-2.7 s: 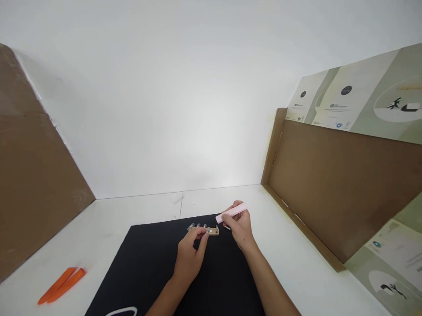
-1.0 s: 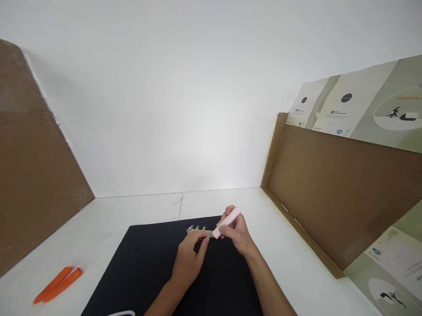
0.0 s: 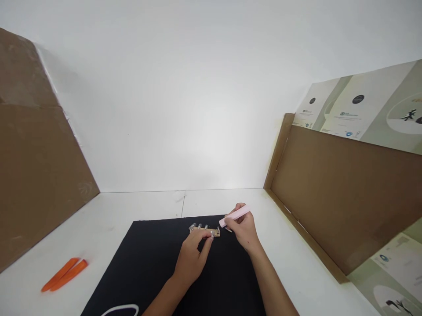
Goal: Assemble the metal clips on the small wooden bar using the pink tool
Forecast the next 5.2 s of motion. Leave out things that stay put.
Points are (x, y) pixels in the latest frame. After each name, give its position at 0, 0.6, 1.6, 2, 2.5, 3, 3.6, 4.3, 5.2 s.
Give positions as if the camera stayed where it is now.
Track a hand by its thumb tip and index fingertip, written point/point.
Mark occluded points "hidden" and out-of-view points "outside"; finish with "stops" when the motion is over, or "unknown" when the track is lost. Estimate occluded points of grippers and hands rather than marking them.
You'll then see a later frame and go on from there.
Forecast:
pink tool: (234, 216) (234, 216) (234, 216) (231, 219) (230, 219) (230, 221) (232, 218) (230, 221) (228, 222)
right hand: (226, 219)/(236, 212) (226, 220)/(236, 212) (227, 221)/(236, 212) (223, 223)/(233, 213) (223, 224)/(231, 215) (223, 226)/(232, 214) (224, 223)/(234, 214) (223, 226)/(231, 216) (220, 227)/(229, 215)

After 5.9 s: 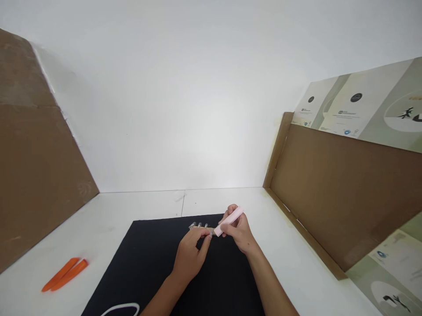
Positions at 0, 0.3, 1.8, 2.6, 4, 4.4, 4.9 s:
pink tool: (229, 220) (232, 215) (228, 220) (228, 224) (237, 212) stops
left hand: (208, 236)/(213, 236) (208, 236)/(212, 235) (209, 235)/(212, 237) (209, 235)/(212, 237) (206, 240)/(208, 244) (211, 228)/(212, 231) (211, 229)/(211, 231)
right hand: (221, 226)/(230, 214) (223, 219)/(234, 211) (221, 226)/(229, 216) (220, 229)/(229, 217) (232, 211)/(239, 207) stops

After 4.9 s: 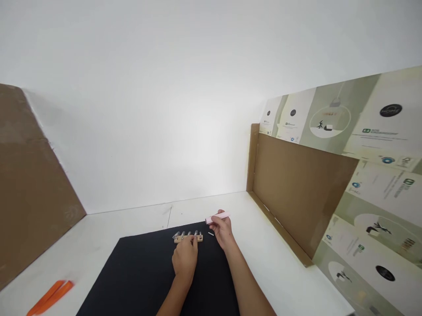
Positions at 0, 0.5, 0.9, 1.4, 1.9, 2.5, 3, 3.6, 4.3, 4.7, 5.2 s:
small metal clip: (200, 233) (200, 233) (200, 233) (203, 230) (209, 237) (213, 239) (207, 232) stops
left hand: (195, 236)/(196, 239) (200, 255)/(202, 255) (204, 253)/(204, 239) (208, 246)/(206, 231) (208, 245)/(215, 244) (215, 245)/(214, 243) (210, 234)/(213, 238) stops

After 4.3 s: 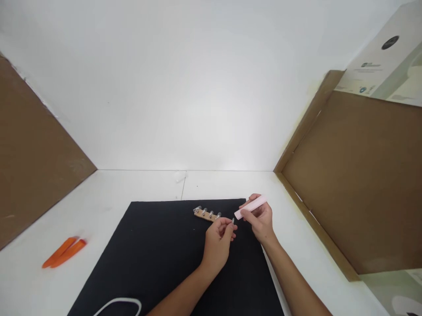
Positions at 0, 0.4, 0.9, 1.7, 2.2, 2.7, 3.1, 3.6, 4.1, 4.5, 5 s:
pink tool: (250, 207) (253, 202) (252, 205) (252, 206) (255, 202) (254, 203) (252, 205) (257, 202) (256, 203) (254, 202) (251, 205)
right hand: (243, 208)/(250, 199) (245, 204)/(252, 196) (243, 207)/(252, 196) (243, 208)/(251, 201) (248, 202)/(256, 197) (246, 204)/(253, 199) (244, 207)/(250, 201) (251, 203)/(257, 197) (249, 205)/(255, 198) (245, 203)/(254, 197) (243, 207)/(249, 198)

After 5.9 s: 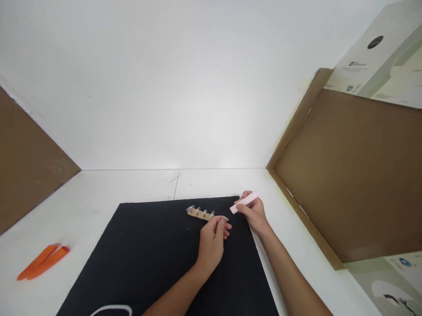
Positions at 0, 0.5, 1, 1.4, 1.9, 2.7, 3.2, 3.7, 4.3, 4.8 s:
pink tool: (245, 202) (243, 205) (240, 208) (241, 209) (241, 211) (245, 204) (244, 208) (243, 210) (242, 209) (243, 204)
left hand: (225, 218)/(229, 222) (222, 217)/(228, 224) (224, 219)/(229, 229) (225, 220)/(230, 229) stops
right hand: (236, 205)/(242, 198) (235, 208)/(240, 200) (233, 212)/(238, 203) (235, 215)/(239, 205) (235, 217)/(239, 206) (236, 208)/(243, 201) (237, 212)/(240, 203) (236, 215)/(239, 203) (235, 211)/(239, 197) (235, 208)/(241, 198)

